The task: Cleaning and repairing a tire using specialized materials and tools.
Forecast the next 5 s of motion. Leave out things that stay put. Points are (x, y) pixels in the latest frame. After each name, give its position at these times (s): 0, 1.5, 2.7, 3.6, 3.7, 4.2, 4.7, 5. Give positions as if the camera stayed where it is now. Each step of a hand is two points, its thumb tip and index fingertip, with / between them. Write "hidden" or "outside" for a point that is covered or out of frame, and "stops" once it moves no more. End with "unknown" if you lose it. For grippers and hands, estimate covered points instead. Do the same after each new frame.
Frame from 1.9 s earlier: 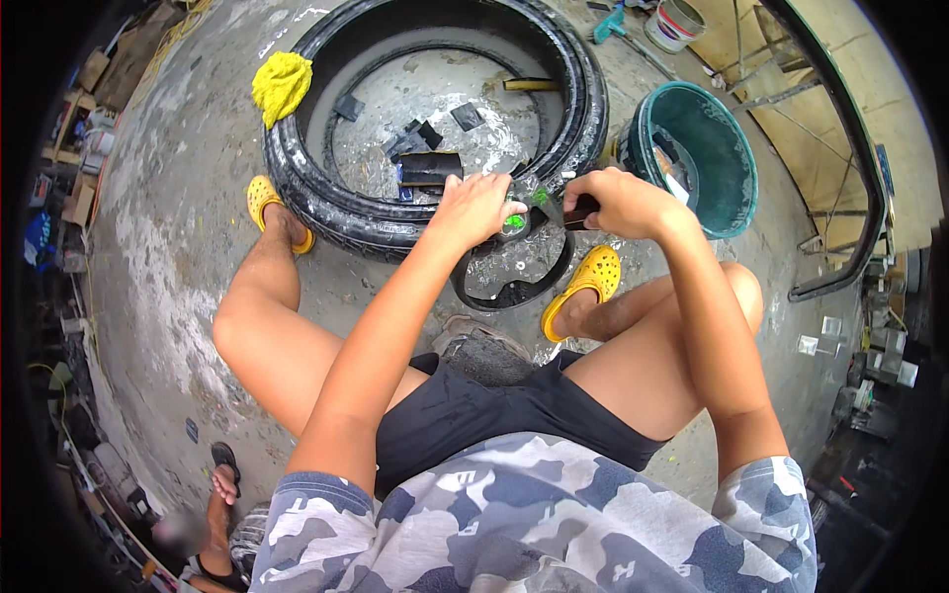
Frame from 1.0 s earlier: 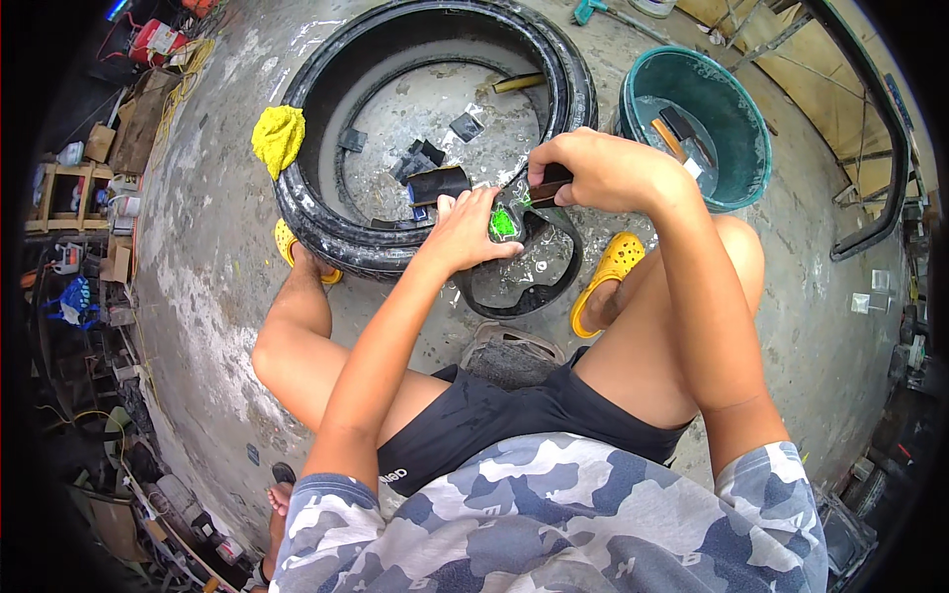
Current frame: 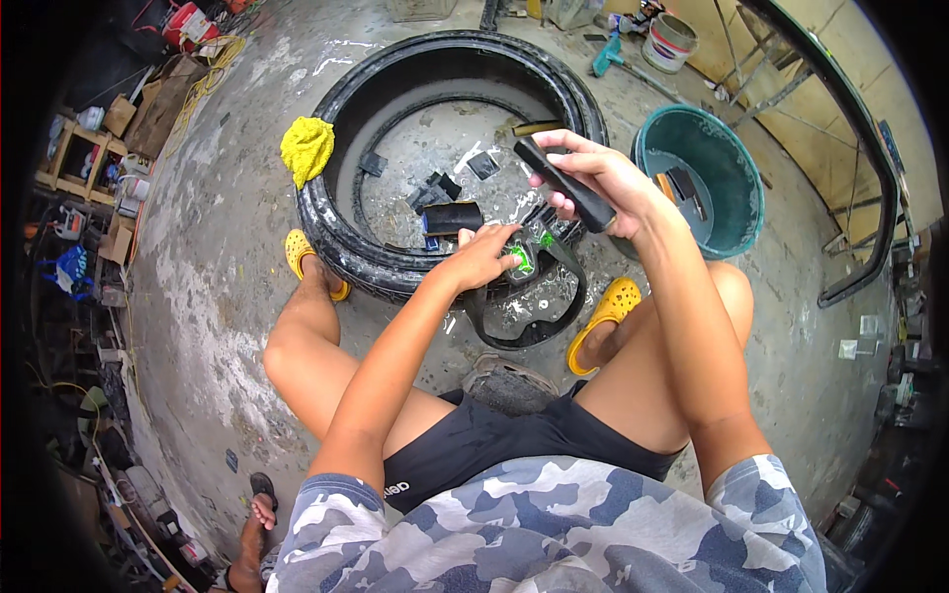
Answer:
sanding block wrapped in black sandpaper: (565, 184) (532, 227) (502, 214) (533, 228) (553, 238) (556, 276) (552, 263) (559, 275)
left hand: (522, 270)/(518, 226) (511, 221)/(494, 214) (469, 208)/(468, 210) (495, 213)/(495, 209) (499, 217)/(499, 216) (509, 225)/(507, 240) stops
right hand: (554, 157)/(535, 144) (538, 200)/(533, 217) (499, 207)/(487, 190) (520, 209)/(511, 214) (536, 224)/(531, 228) (539, 284)/(535, 259) (539, 275)/(531, 253) (542, 276)/(537, 253)

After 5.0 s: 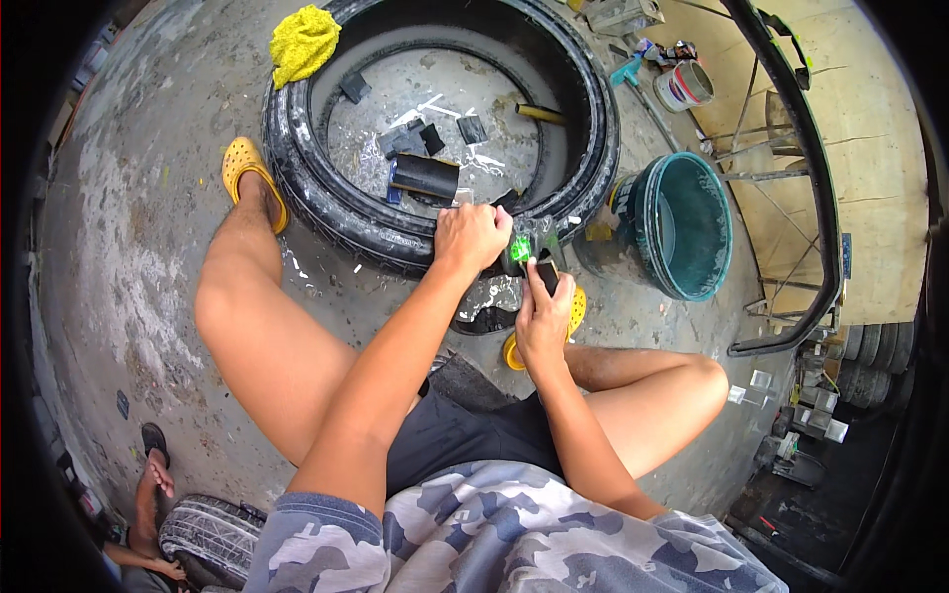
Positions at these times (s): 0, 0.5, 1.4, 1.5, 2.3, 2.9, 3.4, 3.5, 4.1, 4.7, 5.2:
sanding block wrapped in black sandpaper: (546, 276) (550, 247) (545, 274) (545, 270) (544, 277) (547, 268) (550, 272) (545, 250) (542, 239) (548, 254) (542, 243)

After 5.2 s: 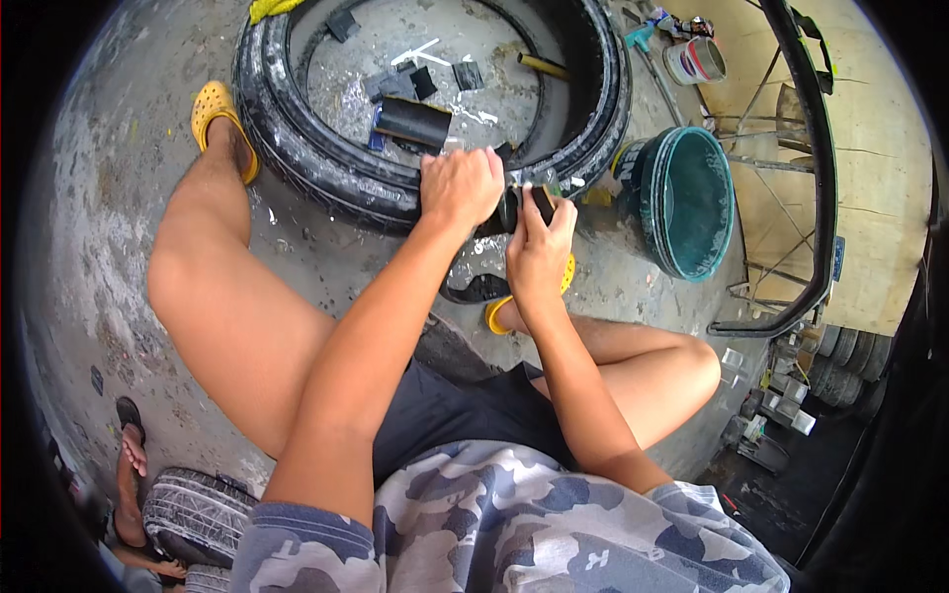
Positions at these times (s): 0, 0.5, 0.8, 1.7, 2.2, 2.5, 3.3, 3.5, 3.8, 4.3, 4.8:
sanding block wrapped in black sandpaper: (541, 205) (538, 216) (538, 208) (543, 227) (541, 217) (598, 177) (690, 141) (673, 122) (660, 101) (654, 97) (648, 89)
left hand: (495, 152)/(474, 180) (493, 149)/(474, 177) (494, 149)/(475, 176) (496, 151)/(474, 174) (493, 152)/(473, 175) (515, 160)/(492, 152) (506, 199)/(491, 163) (497, 180)/(485, 166) (499, 204)/(485, 164) (489, 178)/(485, 170) (501, 201)/(487, 177)
right hand: (525, 233)/(527, 203) (520, 238)/(521, 210) (520, 235)/(522, 207) (526, 232)/(527, 204) (527, 239)/(527, 209) (580, 191)/(582, 174) (688, 136)/(679, 119) (674, 119)/(670, 103) (659, 108)/(657, 92) (651, 105)/(650, 87) (645, 99)/(645, 83)

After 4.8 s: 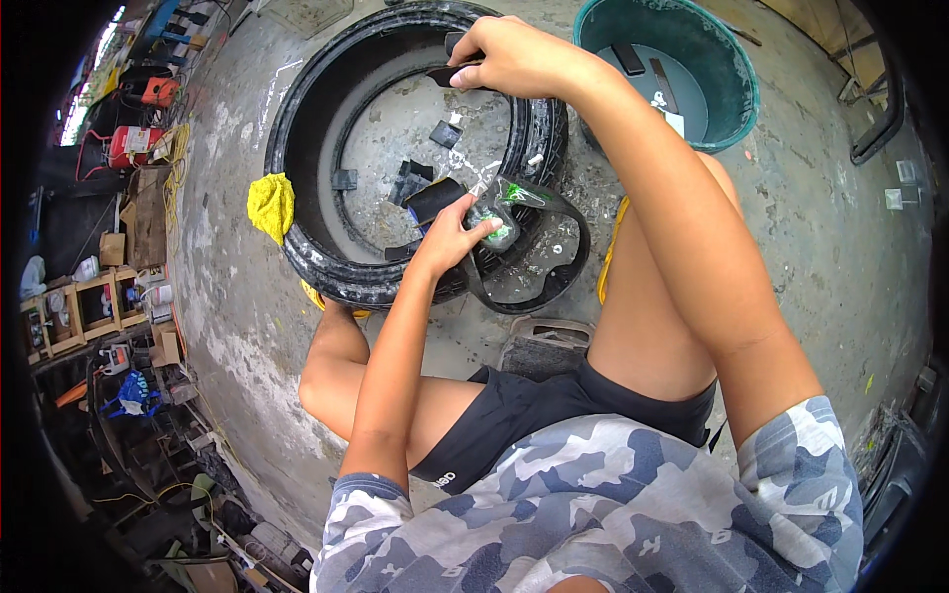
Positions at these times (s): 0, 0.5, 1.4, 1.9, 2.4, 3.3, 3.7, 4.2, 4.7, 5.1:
left hand: (500, 222)/(485, 210) (493, 218)/(477, 207) (510, 249)/(473, 203) (519, 242)/(474, 196) (509, 256)/(478, 189) (476, 186)/(484, 196) (476, 179)/(482, 195) (491, 199)/(487, 196) (475, 198)/(486, 193) (473, 197)/(482, 194)

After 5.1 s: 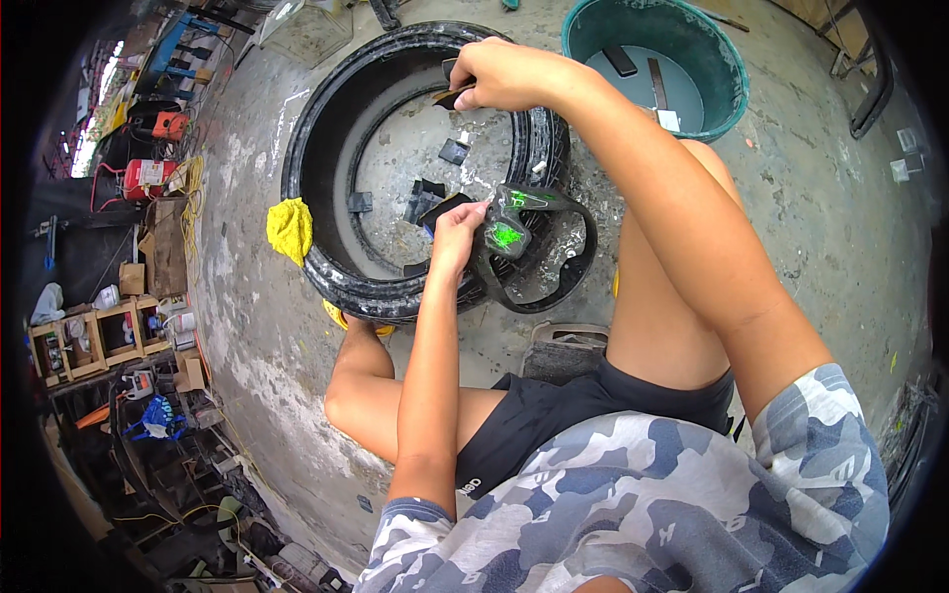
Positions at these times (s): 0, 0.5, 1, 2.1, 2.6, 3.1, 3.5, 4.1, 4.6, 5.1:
black plastic ring-shaped part with green patches: (522, 240) (518, 236) (502, 233) (504, 233) (504, 236) (516, 241) (522, 238) (514, 250) (512, 250) (521, 253)
left hand: (483, 208)/(492, 205) (477, 202)/(484, 203) (474, 229)/(460, 210) (448, 219)/(460, 225) (453, 234)/(459, 238) (471, 248)/(476, 239) (478, 263)/(481, 232) (475, 256)/(478, 227) (472, 251)/(474, 229) (488, 252)/(490, 234)

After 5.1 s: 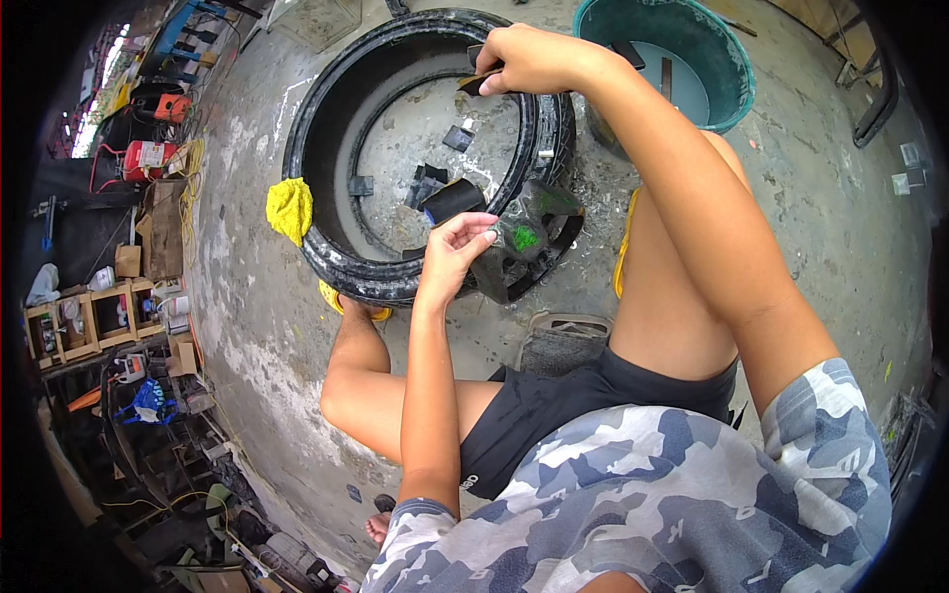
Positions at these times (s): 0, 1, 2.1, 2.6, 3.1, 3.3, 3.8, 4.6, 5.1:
black plastic ring-shaped part with green patches: (525, 237) (527, 231) (535, 211) (530, 213) (538, 202) (538, 203) (541, 204) (526, 219) (517, 216)
sanding block wrapped in black sandpaper: (479, 76) (480, 82) (532, 145) (524, 158) (537, 134) (548, 136) (549, 110) (520, 176) (564, 2)
left hand: (492, 235)/(494, 217) (496, 225)/(496, 205) (545, 233)/(535, 230) (550, 229)/(540, 229) (550, 227)/(540, 224) (548, 227)/(539, 225) (546, 230)/(537, 230) (546, 227)/(539, 228) (506, 231)/(487, 213)
right hand: (481, 92)/(481, 71) (489, 101)/(487, 82) (535, 182)/(528, 171) (529, 178)/(521, 168) (540, 169)/(529, 159) (557, 155)/(546, 147) (548, 139)/(540, 129) (542, 179)/(523, 171) (552, 11)/outside

